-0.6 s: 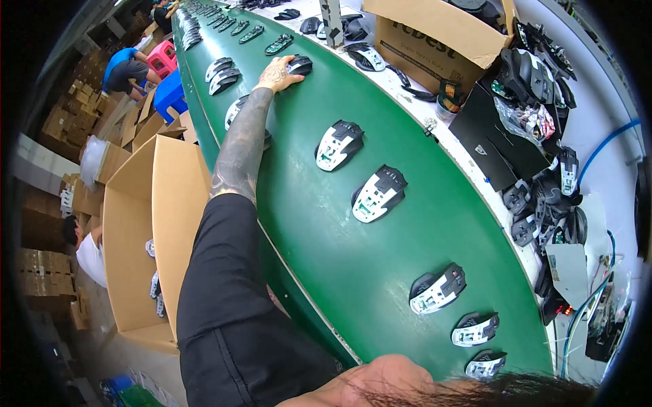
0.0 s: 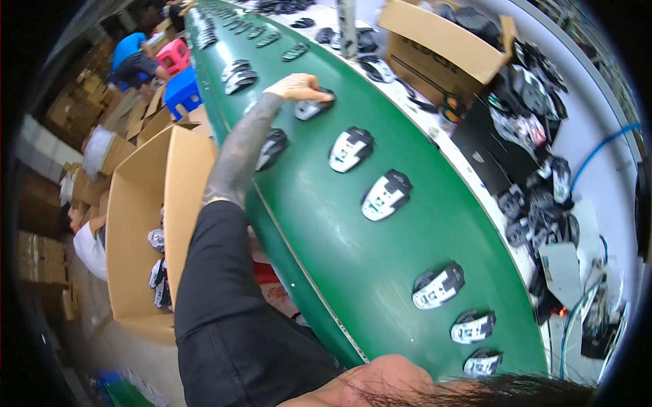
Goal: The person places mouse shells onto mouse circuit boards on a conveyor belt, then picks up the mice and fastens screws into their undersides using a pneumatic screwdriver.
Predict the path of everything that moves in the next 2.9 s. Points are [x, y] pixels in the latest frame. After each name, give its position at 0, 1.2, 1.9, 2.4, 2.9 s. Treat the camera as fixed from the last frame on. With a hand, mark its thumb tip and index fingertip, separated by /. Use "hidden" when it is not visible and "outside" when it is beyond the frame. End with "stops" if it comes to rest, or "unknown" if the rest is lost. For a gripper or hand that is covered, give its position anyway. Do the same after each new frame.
black and white computer mouse: [386, 195] [470, 261] [438, 320] [434, 324] [435, 309]
green pneumatic screwdriver: hidden [536, 401] outside outside outside
left hand: [328, 101]/[315, 89] [482, 257]/[485, 237] [456, 312]/[475, 308] [454, 320]/[474, 316] [454, 304]/[468, 295]

